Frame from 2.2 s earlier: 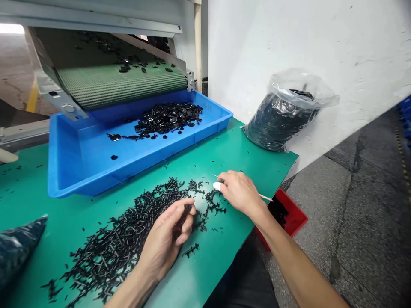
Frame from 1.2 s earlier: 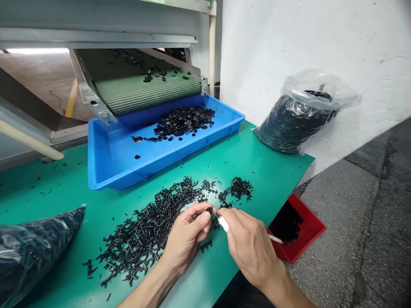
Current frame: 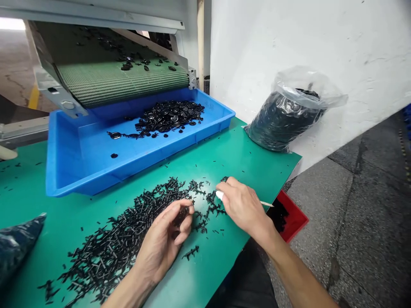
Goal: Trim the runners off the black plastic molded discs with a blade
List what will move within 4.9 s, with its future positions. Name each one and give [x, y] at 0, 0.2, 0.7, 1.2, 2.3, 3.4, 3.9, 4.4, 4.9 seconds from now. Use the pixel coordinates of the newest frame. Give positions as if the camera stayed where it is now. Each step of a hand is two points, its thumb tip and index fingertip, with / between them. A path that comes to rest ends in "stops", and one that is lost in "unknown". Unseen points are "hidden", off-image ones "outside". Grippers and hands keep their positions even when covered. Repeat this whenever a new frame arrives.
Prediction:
white-handled trimming blade: [245, 198] [239, 204] [247, 193] [225, 222] [223, 232] [228, 233] [236, 241] [228, 247] [228, 228]
handful of black plastic discs: [180, 219] [178, 219] [174, 227] [194, 225] [190, 221] [196, 223] [194, 223] [194, 224] [195, 220]
left hand: [185, 202]/[192, 202] [182, 202]/[188, 207] [182, 201]/[187, 210] [198, 213]/[202, 218] [197, 218]/[196, 213] [199, 215]/[206, 211] [197, 214]/[201, 208] [197, 217]/[201, 211] [198, 214]/[201, 210]
right hand: [227, 192]/[220, 195] [223, 201]/[214, 205] [230, 188]/[223, 191] [214, 219]/[192, 224] [211, 229]/[201, 239] [214, 221]/[201, 222] [220, 230]/[206, 233] [212, 230]/[199, 225] [215, 225]/[207, 239]

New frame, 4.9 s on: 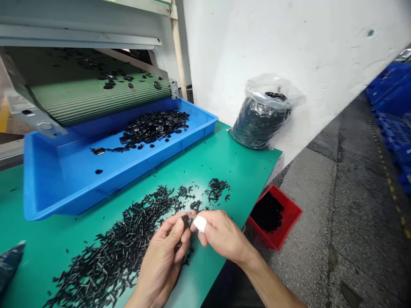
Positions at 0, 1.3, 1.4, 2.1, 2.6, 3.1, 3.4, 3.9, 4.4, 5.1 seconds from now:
white-handled trimming blade: [217, 228] [238, 203] [236, 205] [223, 229] [216, 231] [220, 228] [221, 230] [227, 236] [224, 236] [246, 196]
handful of black plastic discs: [184, 224] [175, 237] [179, 239] [187, 225] [185, 232] [176, 231] [188, 224] [182, 226] [184, 226] [175, 228]
left hand: [186, 217]/[190, 214] [180, 213]/[186, 206] [185, 216]/[190, 212] [189, 218]/[194, 217] [181, 219]/[191, 236] [177, 213]/[185, 217] [187, 218]/[194, 221] [185, 222]/[188, 224] [188, 222]/[188, 222] [180, 209]/[186, 210]
right hand: [204, 227]/[197, 240] [226, 196]/[212, 195] [226, 199]/[211, 198] [209, 222]/[190, 214] [201, 223]/[182, 224] [209, 219]/[191, 212] [205, 223]/[194, 220] [211, 229]/[195, 233] [202, 230]/[192, 237] [232, 185]/[225, 184]

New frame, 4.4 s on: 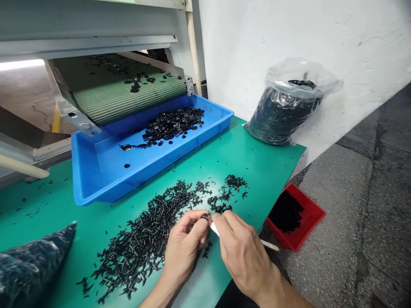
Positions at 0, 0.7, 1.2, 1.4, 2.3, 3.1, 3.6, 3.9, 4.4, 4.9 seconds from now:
white-handled trimming blade: [243, 233] [265, 193] [256, 190] [252, 185] [244, 227] [248, 230] [246, 236] [243, 223] [253, 195] [238, 225]
handful of black plastic discs: [203, 219] [195, 220] [187, 226] [192, 227] [205, 218] [209, 219] [203, 223] [194, 218] [187, 225] [204, 217]
left hand: [207, 216]/[207, 215] [199, 203]/[205, 203] [189, 202]/[191, 218] [196, 205]/[203, 206] [206, 214]/[211, 208] [210, 216]/[213, 213] [212, 220]/[211, 216] [206, 213]/[207, 212] [189, 201]/[195, 213] [206, 213]/[214, 207]
right hand: [221, 225]/[211, 231] [250, 181]/[242, 180] [241, 183]/[229, 181] [236, 180]/[225, 181] [232, 219]/[212, 205] [226, 223]/[214, 216] [228, 227]/[218, 236] [232, 218]/[230, 227] [237, 189]/[225, 189] [219, 216]/[208, 217]

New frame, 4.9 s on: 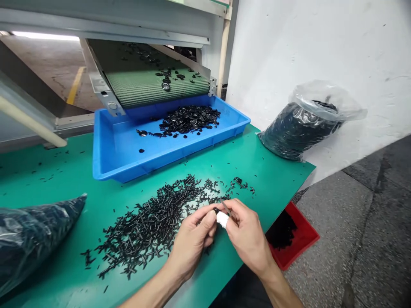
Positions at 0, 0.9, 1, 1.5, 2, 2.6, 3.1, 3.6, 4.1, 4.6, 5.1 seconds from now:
white-handled trimming blade: [244, 228] [247, 235] [242, 235] [268, 194] [257, 200] [251, 231] [249, 231] [246, 236] [240, 224] [235, 226] [231, 225]
handful of black plastic discs: [212, 214] [211, 216] [213, 216] [202, 218] [208, 220] [210, 217] [210, 213] [208, 212] [203, 208] stops
left hand: [216, 210]/[221, 206] [218, 215]/[220, 214] [219, 215]/[220, 214] [208, 201]/[212, 198] [212, 201]/[215, 209] [214, 205]/[219, 202] [212, 206]/[215, 206] [211, 208]/[212, 207] [206, 206]/[206, 204] stops
right hand: [226, 216]/[216, 214] [231, 225]/[223, 234] [229, 224]/[225, 235] [255, 186]/[245, 182] [244, 189]/[231, 187] [237, 217]/[223, 200] [231, 221]/[218, 218] [223, 222]/[215, 222] [222, 214]/[214, 217] [216, 215]/[208, 207] [220, 214]/[214, 223]

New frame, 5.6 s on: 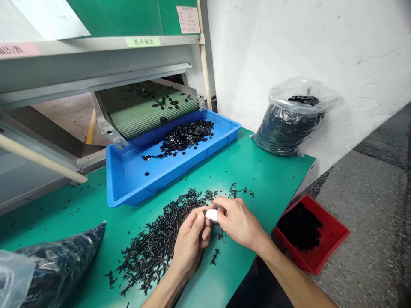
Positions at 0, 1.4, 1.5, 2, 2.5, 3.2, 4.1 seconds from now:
white-handled trimming blade: [235, 219] [253, 210] [266, 197] [261, 184] [242, 197] [241, 195] [266, 164]
handful of black plastic discs: [204, 216] [207, 227] [207, 227] outside outside hidden hidden
pile of black runner scraps: [161, 237] [161, 237] [161, 237] [161, 237] [161, 237] [161, 237] [179, 229]
left hand: [205, 212]/[209, 210] [209, 224]/[215, 220] [208, 223]/[215, 219] outside outside outside [154, 226]/[161, 214]
right hand: [218, 211]/[214, 214] [240, 201]/[230, 205] [254, 189]/[246, 190] [242, 177]/[242, 178] [219, 195]/[220, 194] [226, 196]/[217, 193] [249, 163]/[252, 157]

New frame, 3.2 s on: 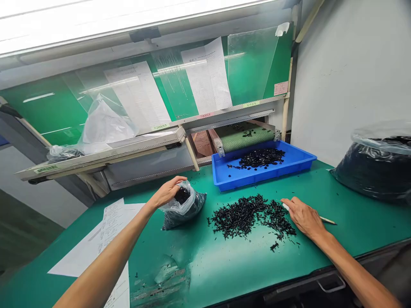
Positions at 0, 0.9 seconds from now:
white-handled trimming blade: [310, 214] [351, 199]
left hand: [181, 184]/[188, 179] [236, 202]/[238, 200]
right hand: [292, 207]/[283, 203] [325, 191]/[330, 187]

